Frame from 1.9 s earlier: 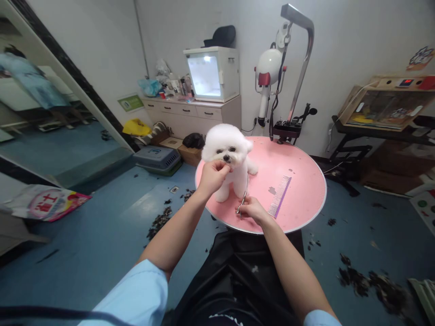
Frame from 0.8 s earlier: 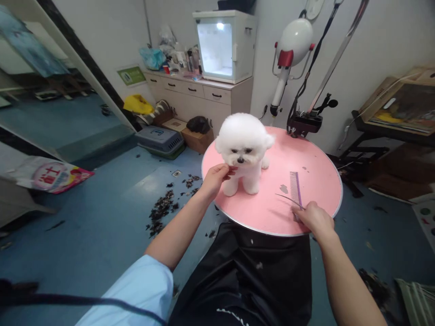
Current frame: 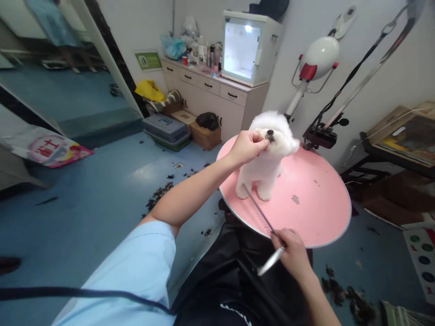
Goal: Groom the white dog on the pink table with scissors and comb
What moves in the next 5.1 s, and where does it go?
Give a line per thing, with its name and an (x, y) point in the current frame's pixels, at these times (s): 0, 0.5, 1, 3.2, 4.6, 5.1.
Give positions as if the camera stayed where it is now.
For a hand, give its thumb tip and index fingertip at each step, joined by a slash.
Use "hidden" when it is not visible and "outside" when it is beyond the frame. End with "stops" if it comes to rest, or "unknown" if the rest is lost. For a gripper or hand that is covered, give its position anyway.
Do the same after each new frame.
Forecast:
curved silver scissors: (272, 261) (234, 226) (255, 225) (284, 197) (252, 194) (250, 200)
purple metal comb: (262, 214) (240, 203) (253, 198) (307, 207) stops
right hand: (277, 230)/(274, 234) (251, 216)/(247, 222) (261, 221)/(258, 224) (279, 205)/(284, 212) (262, 208)/(246, 204) (258, 214)/(243, 208)

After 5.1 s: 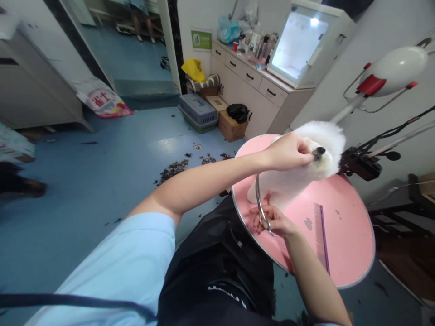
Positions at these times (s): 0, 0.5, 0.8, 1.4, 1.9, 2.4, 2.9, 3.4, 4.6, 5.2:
curved silver scissors: (261, 206) (253, 212) (261, 200) (258, 202) (255, 203) (253, 206) (250, 211) (240, 244) (252, 210) (252, 215)
left hand: (308, 161)/(299, 166) (304, 160)/(300, 168) (304, 160)/(300, 168) (306, 161)/(298, 166) (306, 162)/(297, 167) (306, 161)/(300, 168) (304, 160)/(300, 168) (294, 160)/(291, 165) (299, 161)/(294, 164) (300, 162)/(295, 166)
right hand: (265, 225)/(250, 212) (252, 235)/(242, 218) (261, 221)/(250, 207) (257, 220)/(248, 206) (253, 221)/(246, 209) (250, 223)/(244, 211) (247, 225)/(242, 215) (230, 243)/(231, 255) (236, 215)/(241, 212) (242, 218)/(245, 213)

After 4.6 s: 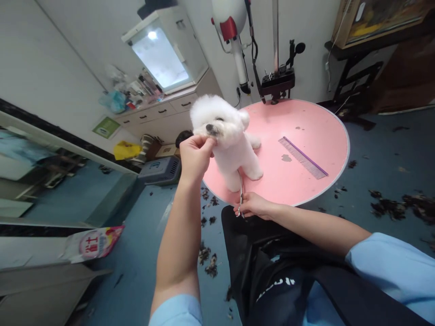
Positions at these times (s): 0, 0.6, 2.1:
curved silver scissors: (241, 197) (245, 199) (301, 165)
purple metal comb: (303, 158) (303, 158) (298, 167)
left hand: (214, 141)/(215, 145) (215, 140)/(217, 146) (231, 179)/(232, 178)
right hand: (234, 212)/(236, 206) (240, 210)/(240, 203) (293, 183)/(297, 188)

